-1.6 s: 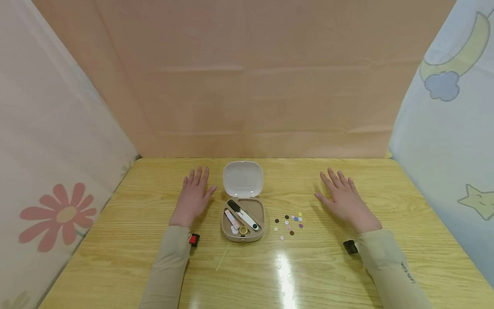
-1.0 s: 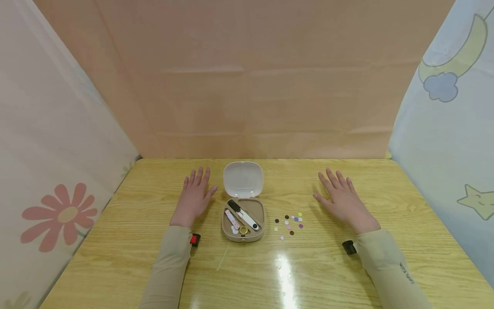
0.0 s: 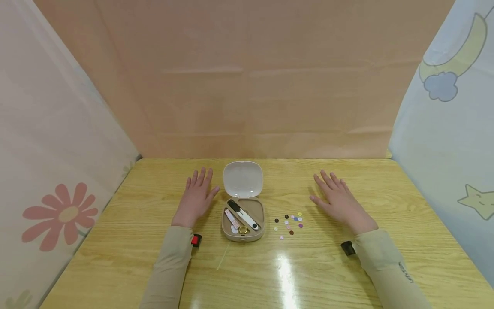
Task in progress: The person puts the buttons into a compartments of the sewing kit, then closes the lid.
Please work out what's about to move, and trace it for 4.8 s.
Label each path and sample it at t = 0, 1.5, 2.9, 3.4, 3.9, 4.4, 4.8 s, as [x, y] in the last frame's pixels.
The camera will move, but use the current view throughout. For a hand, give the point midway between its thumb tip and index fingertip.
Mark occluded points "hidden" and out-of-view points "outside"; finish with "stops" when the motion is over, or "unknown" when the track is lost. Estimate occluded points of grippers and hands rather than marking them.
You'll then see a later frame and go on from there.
right hand: [318, 188] [318, 189] [319, 194] [318, 198] [317, 199] [315, 200] [312, 204]

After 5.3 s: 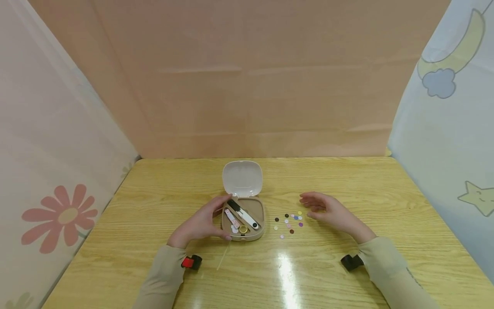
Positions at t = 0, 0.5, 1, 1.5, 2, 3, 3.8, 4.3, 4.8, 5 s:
right hand: [309, 207] [306, 208] [305, 207] [303, 208] [303, 209] [304, 210] [304, 208] [304, 206] [301, 202] [300, 201]

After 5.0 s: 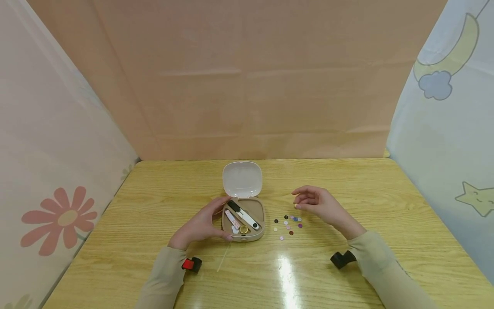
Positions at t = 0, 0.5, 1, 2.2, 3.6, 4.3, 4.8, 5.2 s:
yellow button: [296, 206] [290, 204] [282, 203] [265, 205] [254, 210] stops
right hand: [299, 202] [296, 199] [287, 198] [269, 201] [257, 204] [260, 203] [269, 200] [278, 201]

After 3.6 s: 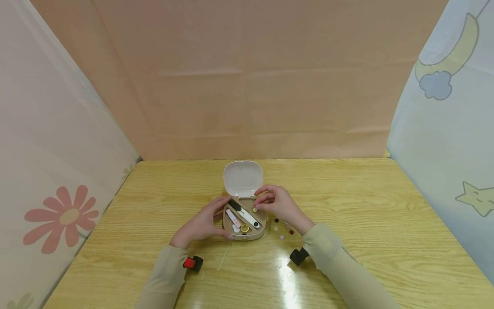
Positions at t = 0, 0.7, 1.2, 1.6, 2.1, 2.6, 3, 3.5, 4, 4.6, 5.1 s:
right hand: [258, 203] [260, 202] [269, 199] [279, 200] [287, 203] [295, 207] [302, 211] [306, 215] [306, 217] stops

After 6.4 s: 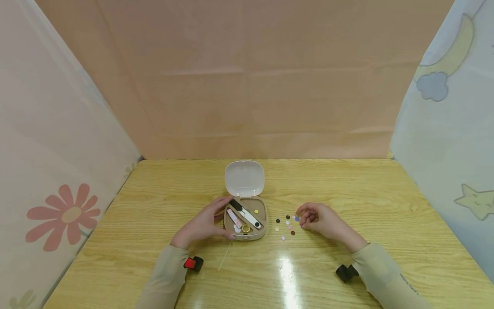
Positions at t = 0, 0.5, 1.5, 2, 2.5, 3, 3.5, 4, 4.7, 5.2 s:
purple button: [302, 226] [302, 226] [301, 219] [299, 217] [289, 211] [277, 210] [267, 211] [261, 212] [261, 212] [259, 215]
right hand: [304, 223] [305, 224] [303, 214] [302, 211] [291, 205] [279, 204] [269, 205] [264, 208] stops

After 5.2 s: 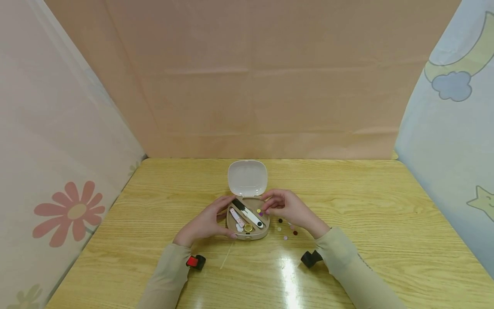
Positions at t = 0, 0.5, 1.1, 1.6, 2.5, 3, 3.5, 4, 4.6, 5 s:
right hand: [267, 208] [272, 205] [290, 201] [305, 202] [309, 212] stops

